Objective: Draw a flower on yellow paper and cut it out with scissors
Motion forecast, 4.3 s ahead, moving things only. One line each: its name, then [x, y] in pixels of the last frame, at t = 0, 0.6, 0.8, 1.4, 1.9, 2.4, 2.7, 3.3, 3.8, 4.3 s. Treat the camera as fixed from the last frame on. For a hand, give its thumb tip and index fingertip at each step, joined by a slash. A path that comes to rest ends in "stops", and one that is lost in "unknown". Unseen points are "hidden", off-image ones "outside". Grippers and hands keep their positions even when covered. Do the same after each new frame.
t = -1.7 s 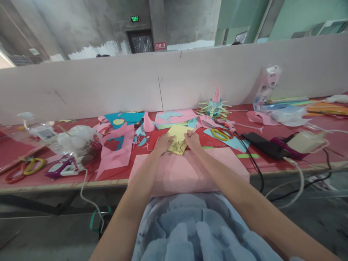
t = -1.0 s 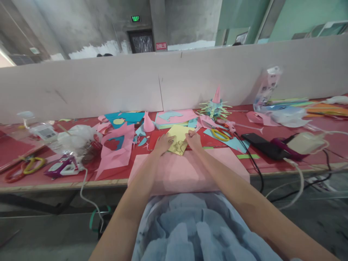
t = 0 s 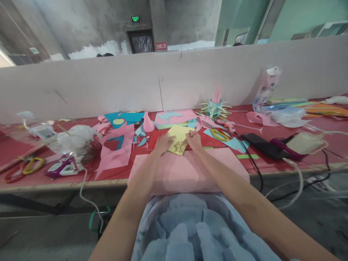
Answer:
pink marker pen: [192, 134] [193, 135] [193, 134] [201, 133] [198, 133] [196, 133] [198, 133] [194, 134] stops
right hand: [187, 135]/[191, 138] [188, 135]/[190, 138] [187, 135]/[190, 138] [195, 131]/[194, 135] [190, 129]/[192, 135] [187, 130]/[189, 136] [189, 130]/[192, 137] [187, 134]/[191, 139] stops

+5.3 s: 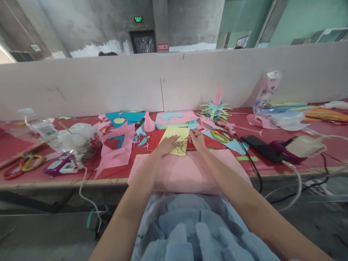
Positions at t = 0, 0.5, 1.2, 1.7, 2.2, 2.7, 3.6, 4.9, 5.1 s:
right hand: [190, 130]/[191, 137] [191, 129]/[192, 137] [184, 134]/[188, 140] [185, 137]/[188, 140] [185, 137]/[188, 141] [185, 137]/[188, 141] [185, 136]/[188, 139] stops

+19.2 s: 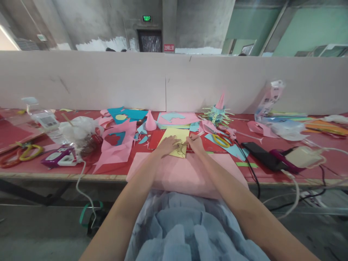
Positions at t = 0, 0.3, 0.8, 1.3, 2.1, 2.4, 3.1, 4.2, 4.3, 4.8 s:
pink marker pen: [196, 136] [195, 137] [195, 137] [198, 136] [202, 137] [202, 137] [201, 137] [203, 137] [203, 137] [200, 137]
right hand: [188, 138]/[190, 142] [188, 138]/[191, 141] [188, 138]/[191, 141] [190, 136]/[193, 141] [194, 136]/[197, 141] [192, 137]/[196, 142] [195, 137]/[197, 141] [197, 137]/[199, 141] [195, 136]/[197, 141] [193, 138]/[195, 142]

